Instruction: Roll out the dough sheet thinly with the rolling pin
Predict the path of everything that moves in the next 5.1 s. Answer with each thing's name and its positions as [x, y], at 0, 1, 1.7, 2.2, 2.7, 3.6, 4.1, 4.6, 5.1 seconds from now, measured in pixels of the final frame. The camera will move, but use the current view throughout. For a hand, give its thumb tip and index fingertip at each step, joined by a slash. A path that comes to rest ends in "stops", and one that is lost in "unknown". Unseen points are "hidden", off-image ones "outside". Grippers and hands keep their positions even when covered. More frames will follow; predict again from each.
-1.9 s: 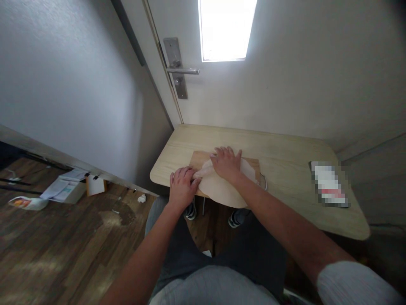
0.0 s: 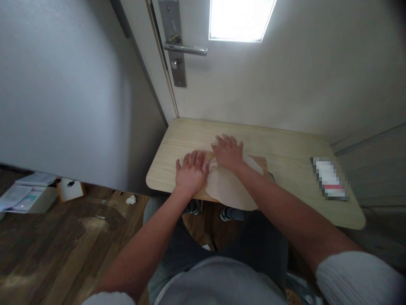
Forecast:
wooden rolling pin: [211, 164] [229, 175] [228, 168] [226, 163] [226, 161] [212, 154] [213, 156] [232, 174] [221, 175]
left hand: [208, 164]/[205, 153] [227, 175]/[224, 166] [224, 166]/[220, 155] [222, 153]/[220, 147] [223, 153]/[220, 151] [210, 161]/[206, 154] [211, 164]/[206, 157] [224, 184]/[220, 178] [220, 185]/[218, 171]
right hand: [214, 145]/[217, 137] [238, 163]/[238, 152] [234, 154]/[235, 145] [233, 143]/[236, 137] [233, 140]/[232, 143] [246, 202]/[240, 195] [258, 213]/[249, 205] [247, 165]/[247, 154] [223, 156]/[223, 148]

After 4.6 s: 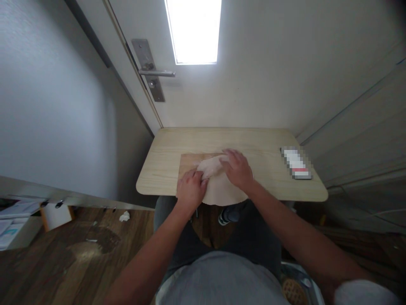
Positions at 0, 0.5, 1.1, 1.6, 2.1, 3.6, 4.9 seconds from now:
wooden rolling pin: [211, 170] [203, 173] [197, 170] [193, 166] [203, 172] [214, 172] [215, 174]
left hand: [206, 180]/[203, 176] [202, 181]/[199, 169] [197, 173]/[194, 163] [192, 166]/[188, 158] [198, 181]/[197, 173] [209, 171]/[204, 160] [210, 181]/[207, 177]
right hand: [222, 160]/[223, 152] [203, 157]/[203, 149] [196, 151]/[198, 144] [191, 145]/[196, 141] [211, 163]/[213, 154] [223, 159]/[224, 151] [224, 161]/[225, 152]

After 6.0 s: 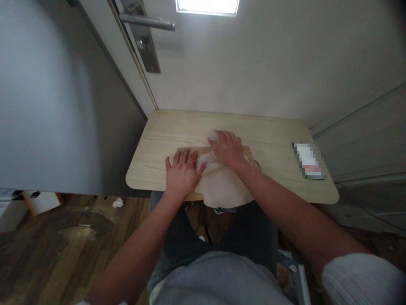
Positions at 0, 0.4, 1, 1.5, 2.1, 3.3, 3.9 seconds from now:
wooden rolling pin: [209, 165] [210, 164] [211, 162] [208, 159] [206, 154] [216, 170] [230, 165]
left hand: [204, 164]/[198, 153] [204, 159]/[201, 151] [204, 156]/[203, 148] [200, 149]/[198, 149] [195, 138]/[193, 141] [210, 181]/[206, 172] [233, 169]/[226, 157]
right hand: [211, 139]/[216, 132] [211, 135]/[216, 130] [214, 144]/[216, 136] [210, 138]/[213, 131] [207, 130]/[212, 127] [229, 167]/[230, 157] [242, 154]/[244, 143]

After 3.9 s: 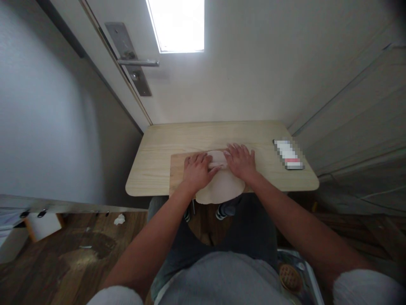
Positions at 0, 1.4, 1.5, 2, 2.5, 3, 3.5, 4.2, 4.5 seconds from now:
wooden rolling pin: [218, 165] [219, 156] [219, 158] [219, 158] [223, 157] [206, 154] [204, 155] stops
left hand: [219, 168]/[213, 159] [214, 148]/[210, 146] [214, 152]/[210, 147] [215, 155]/[210, 149] [214, 164]/[213, 157] [204, 161]/[201, 155] [203, 161]/[201, 155] [200, 161]/[198, 156] [199, 161]/[196, 158]
right hand: [226, 155]/[228, 146] [223, 140]/[226, 140] [224, 144]/[227, 145] [226, 152]/[227, 150] [248, 158]/[244, 157] [233, 165]/[239, 170] [238, 174]/[238, 169] [237, 169]/[235, 165] [239, 171]/[235, 167]

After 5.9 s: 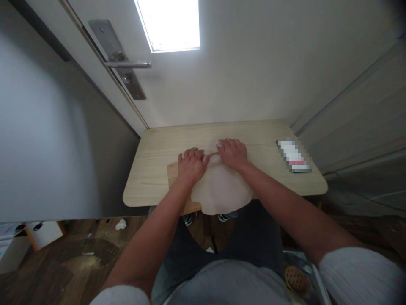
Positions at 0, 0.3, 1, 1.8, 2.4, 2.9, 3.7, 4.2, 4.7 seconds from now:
wooden rolling pin: [214, 159] [211, 159] [210, 157] [218, 169] [223, 171] [226, 164] [223, 159] [221, 157] [226, 163]
left hand: [208, 157]/[204, 152] [205, 153]/[203, 151] [201, 148]/[200, 148] [216, 175]/[211, 165] [227, 178]/[223, 166] [223, 162]/[219, 153] [219, 149]/[215, 145] [215, 144]/[213, 142] [221, 159]/[216, 151]
right hand: [219, 146]/[219, 142] [216, 143]/[217, 138] [213, 139]/[216, 135] [229, 164]/[231, 153] [243, 157]/[241, 151] [238, 150]/[236, 145] [234, 138]/[234, 138] [231, 132]/[235, 133] [238, 147]/[238, 143]

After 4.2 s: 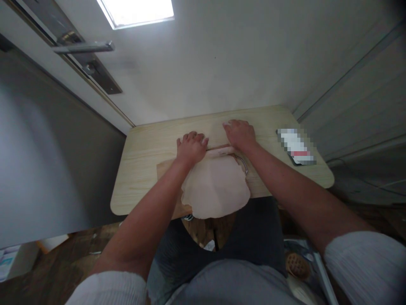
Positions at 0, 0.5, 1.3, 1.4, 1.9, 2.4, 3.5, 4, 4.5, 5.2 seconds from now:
wooden rolling pin: [215, 153] [220, 161] [200, 182] [198, 184] [202, 180] [200, 173] [196, 165] [192, 162] [192, 162] [201, 180]
left hand: [207, 139]/[205, 137] [213, 157]/[209, 148] [192, 197]/[189, 187] [195, 197]/[190, 185] [198, 186]/[192, 170] [193, 175]/[188, 161] [184, 158]/[183, 151] [177, 151]/[177, 151] [177, 150]/[176, 152] [196, 189]/[191, 173]
right hand: [225, 124]/[229, 125] [232, 142]/[233, 136] [210, 163]/[210, 151] [207, 164]/[208, 151] [205, 160]/[206, 147] [200, 151]/[202, 140] [194, 135]/[200, 130] [188, 128]/[196, 124] [187, 128]/[196, 123] [208, 162]/[211, 147]

